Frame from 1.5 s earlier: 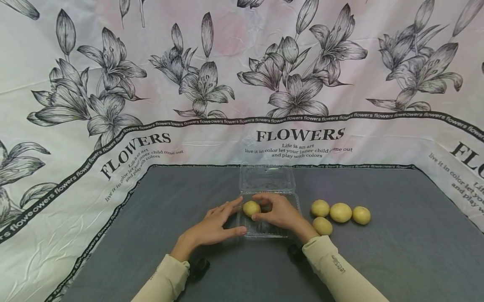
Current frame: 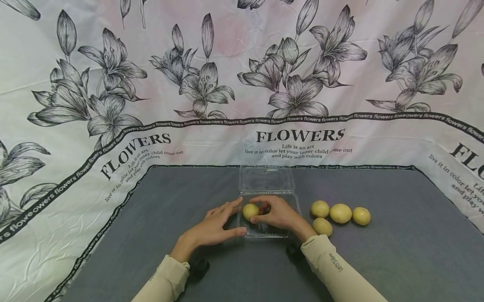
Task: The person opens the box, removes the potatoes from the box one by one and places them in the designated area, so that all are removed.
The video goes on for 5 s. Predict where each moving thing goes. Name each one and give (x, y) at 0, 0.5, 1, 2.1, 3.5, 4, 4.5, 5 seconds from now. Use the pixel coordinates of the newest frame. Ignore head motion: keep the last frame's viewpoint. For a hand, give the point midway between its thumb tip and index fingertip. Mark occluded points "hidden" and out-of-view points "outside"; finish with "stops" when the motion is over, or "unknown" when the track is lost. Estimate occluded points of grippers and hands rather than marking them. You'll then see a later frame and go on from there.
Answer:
small yellow potato: (251, 212) (251, 212) (251, 213) (253, 210) (268, 207) (277, 207) (287, 208) (298, 209)
right hand: (253, 210) (254, 211) (253, 212) (256, 208) (271, 207) (280, 205) (291, 206) (301, 208)

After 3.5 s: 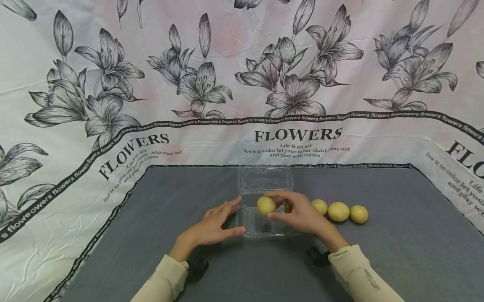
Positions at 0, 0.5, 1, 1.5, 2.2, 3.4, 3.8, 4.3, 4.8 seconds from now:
small yellow potato: (266, 206) (275, 206) (285, 206) (296, 207) (311, 210) (330, 216) (335, 219) (338, 221) (341, 226)
right hand: (269, 206) (278, 204) (289, 205) (299, 206) (314, 207) (333, 214) (337, 216) (341, 219) (344, 224)

